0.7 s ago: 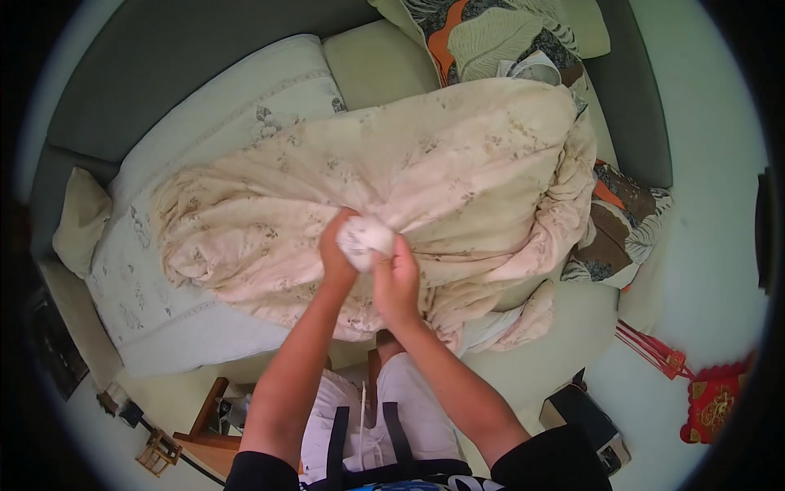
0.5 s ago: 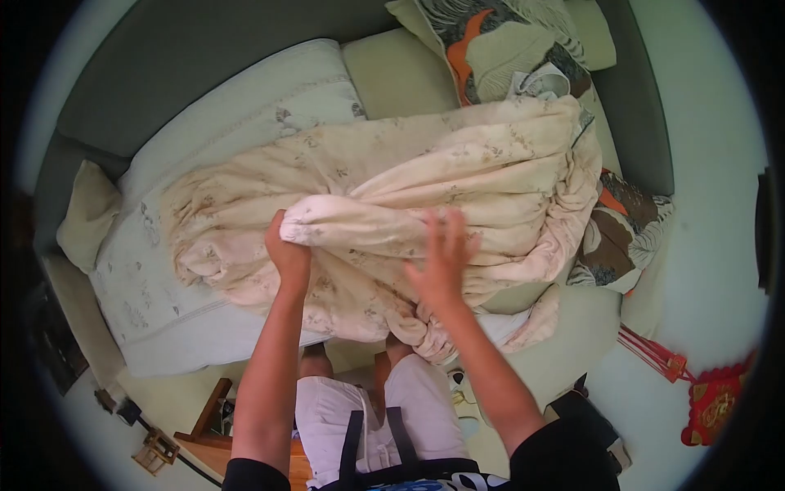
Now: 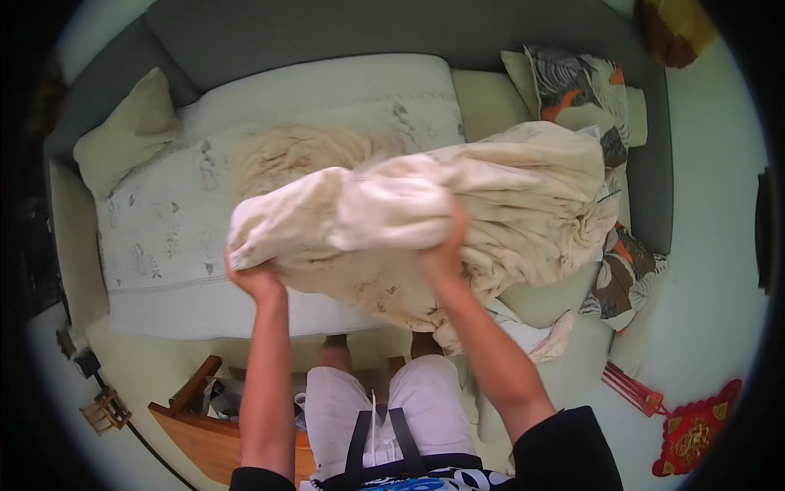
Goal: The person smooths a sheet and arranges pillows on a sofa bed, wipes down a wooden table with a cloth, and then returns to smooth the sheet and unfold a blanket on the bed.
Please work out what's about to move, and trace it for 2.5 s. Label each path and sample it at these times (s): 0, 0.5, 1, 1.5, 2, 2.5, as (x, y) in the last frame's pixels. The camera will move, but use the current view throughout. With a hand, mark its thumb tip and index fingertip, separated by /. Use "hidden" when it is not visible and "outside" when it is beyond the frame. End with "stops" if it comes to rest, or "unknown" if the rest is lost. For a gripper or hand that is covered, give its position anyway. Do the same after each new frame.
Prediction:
cream floral blanket: (417, 221) (261, 178) (354, 182) (371, 182) (231, 192) (225, 199)
left hand: (248, 233)/(244, 227) (136, 226)/(118, 210) (359, 263)/(348, 218) (320, 251)/(322, 236) (201, 283)/(184, 263) (123, 316)/(113, 316)
right hand: (399, 217)/(417, 190) (158, 222)/(164, 195) (479, 230)/(520, 224) (402, 282)/(415, 269) (154, 258)/(150, 246) (183, 320)/(191, 303)

